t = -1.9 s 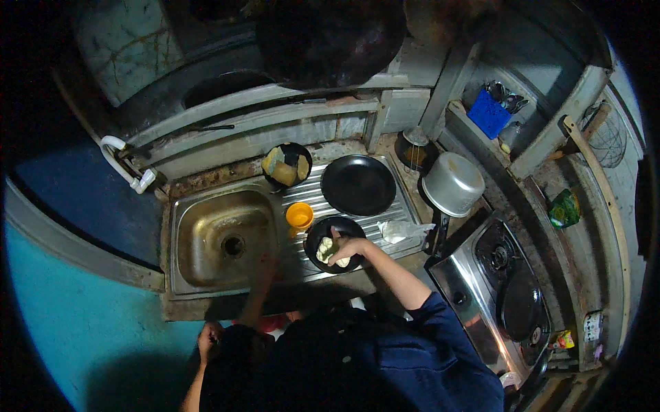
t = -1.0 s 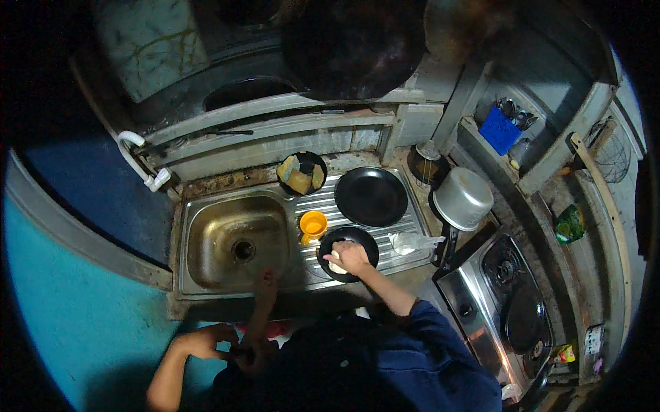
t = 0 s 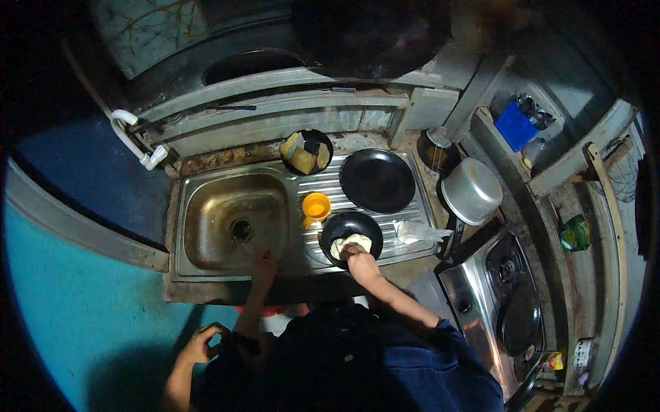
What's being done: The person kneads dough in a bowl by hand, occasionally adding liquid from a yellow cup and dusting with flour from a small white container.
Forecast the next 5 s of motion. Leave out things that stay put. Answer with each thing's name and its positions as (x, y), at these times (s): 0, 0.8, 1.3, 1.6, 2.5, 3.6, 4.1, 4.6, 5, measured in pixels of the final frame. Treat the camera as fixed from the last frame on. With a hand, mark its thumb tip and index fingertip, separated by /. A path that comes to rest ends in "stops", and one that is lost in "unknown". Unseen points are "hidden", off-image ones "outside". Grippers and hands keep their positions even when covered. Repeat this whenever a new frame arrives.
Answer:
left hand: (222, 347)/(223, 332) (257, 237)/(255, 231) (253, 241)/(251, 236) (253, 238)/(251, 233) (269, 242)/(267, 238) (259, 242)/(257, 238) (220, 355)/(217, 343) (281, 229)/(280, 226) (301, 234)/(299, 229)
right hand: (351, 258)/(349, 255) (353, 252)/(359, 236) (355, 249)/(363, 238) (358, 254)/(362, 252) (340, 233)/(345, 227) (338, 254)/(334, 244) (342, 255)/(339, 238) (347, 240)/(348, 225) (353, 259)/(361, 234)

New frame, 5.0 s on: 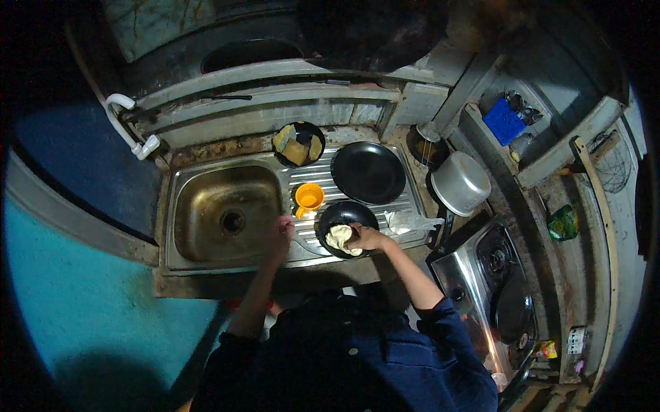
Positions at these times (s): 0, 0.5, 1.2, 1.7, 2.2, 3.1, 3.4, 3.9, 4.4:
left hand: (293, 226)/(291, 221) (346, 252)/(345, 218) (343, 245)/(340, 218) (341, 249)/(341, 218) (351, 245)/(342, 217) (337, 245)/(334, 244) (336, 244)/(330, 231) (348, 246)/(344, 221) (347, 232)/(346, 222)
right hand: (346, 250)/(353, 225) (348, 254)/(358, 235) (340, 244)/(356, 235) (351, 241)/(357, 236) (356, 242)/(356, 231) (341, 235)/(347, 232) (352, 243)/(352, 238) (365, 222)/(364, 220) (356, 229)/(358, 228)

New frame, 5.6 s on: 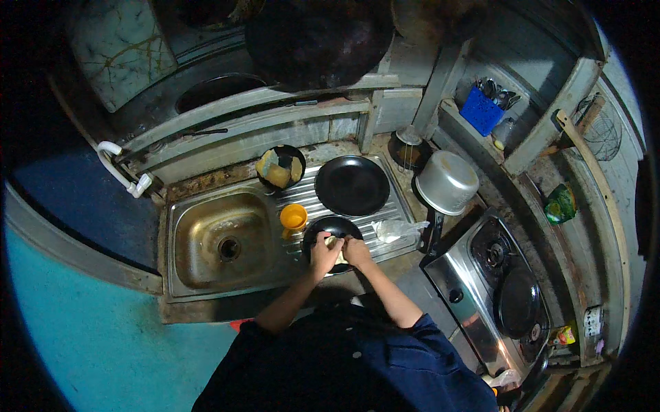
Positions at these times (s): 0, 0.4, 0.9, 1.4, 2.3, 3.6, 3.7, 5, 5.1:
small plastic bag of flour: (393, 231) (393, 231) (393, 231) (394, 230) (381, 246) (383, 246) (384, 245) (374, 246) (378, 247)
left hand: (342, 241)/(328, 235) (304, 244)/(297, 239) (321, 257)/(315, 250) (345, 230)/(340, 225) (369, 234)/(376, 236) (378, 239)/(375, 235) (377, 238)/(375, 235) (378, 236)/(379, 227) (378, 247)/(382, 237)
right hand: (344, 242)/(347, 242) (332, 247)/(335, 236) (319, 250)/(329, 236) (414, 227)/(412, 230) (394, 246)/(387, 245) (398, 242)/(390, 239) (396, 243)/(390, 239) (382, 260)/(384, 252) (381, 259)/(383, 251)

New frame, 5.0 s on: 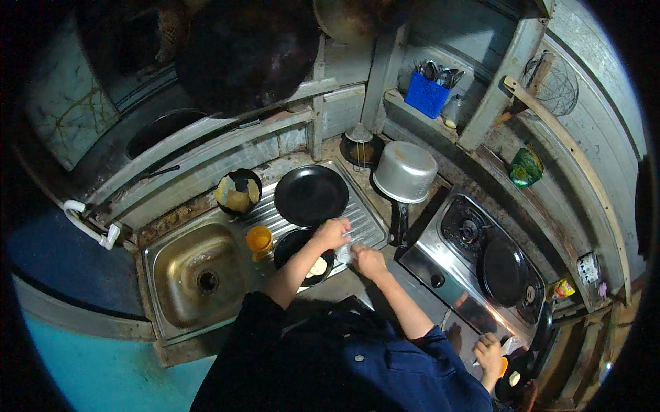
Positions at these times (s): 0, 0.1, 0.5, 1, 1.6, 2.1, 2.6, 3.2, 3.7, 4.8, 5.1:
pale dough lump: (316, 267) (316, 267) (316, 267) (316, 267) (316, 267) (316, 267) (298, 266) (299, 260) (305, 263) stops
yellow plastic cup: (259, 239) (259, 239) (259, 239) (259, 239) (259, 239) (259, 239) (259, 239) (259, 239) (261, 240) (270, 241) (280, 240)
left hand: (347, 239)/(346, 231) (349, 250)/(352, 240) (342, 239)/(344, 230) (341, 231)/(342, 223) (348, 244)/(345, 241) (296, 246)/(294, 242) (280, 250)/(286, 248) (258, 253)/(256, 255) (269, 254)/(264, 257) (272, 261)/(264, 256) (280, 259)/(268, 248)
right hand: (356, 262)/(357, 253) (355, 261)/(356, 253) (358, 259)/(358, 254) (354, 262)/(356, 257) (363, 250)/(361, 246) (343, 244)/(343, 239) (293, 263)/(297, 254) (300, 272)/(301, 249) (308, 256)/(307, 244) (313, 243)/(307, 240) (303, 241)/(290, 237)

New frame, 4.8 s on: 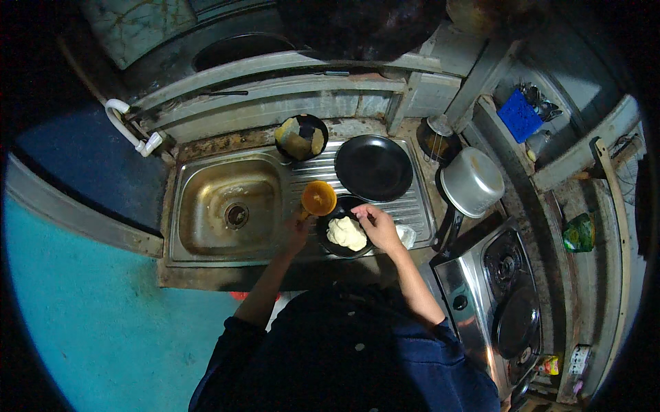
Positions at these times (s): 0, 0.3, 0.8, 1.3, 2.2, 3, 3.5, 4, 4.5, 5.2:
yellow plastic cup: (318, 199) (329, 202) (332, 204) (310, 194) (303, 201) stops
left hand: (312, 219)/(305, 211) (321, 220)/(313, 204) (324, 223)/(318, 213) (308, 211)/(308, 207) (308, 216)/(303, 215) (325, 235)/(313, 217) stops
right hand: (362, 217)/(357, 212) (354, 213)/(342, 204) (359, 218)/(350, 219) (342, 231)/(346, 217) (352, 235)/(355, 234) (350, 238)/(361, 227) (351, 235)/(357, 224) (340, 225)/(347, 223) (342, 219)/(360, 211) (345, 222)/(350, 211)

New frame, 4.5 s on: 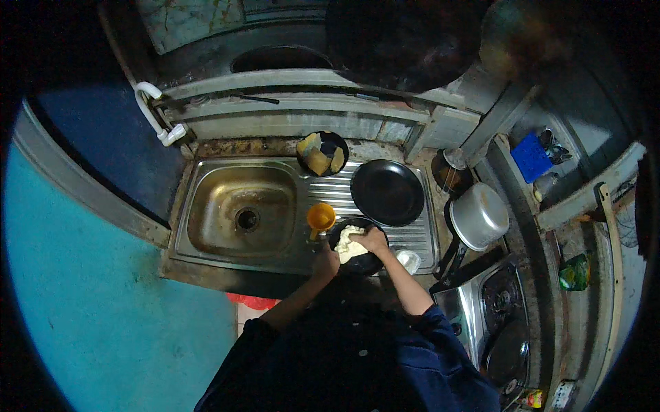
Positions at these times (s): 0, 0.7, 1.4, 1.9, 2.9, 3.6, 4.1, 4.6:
left hand: (334, 252)/(323, 240) (334, 251)/(323, 238) (335, 254)/(324, 244) (336, 253)/(326, 244) (323, 253)/(315, 248) (359, 214)/(366, 214) (374, 242)/(376, 222) (378, 263)/(375, 240)
right hand: (350, 239)/(367, 232) (352, 241)/(359, 232) (353, 252)/(351, 247) (403, 259)/(408, 255) (410, 253)/(411, 254) (372, 227)/(361, 226) (399, 226)/(370, 223) (386, 224)/(366, 229)

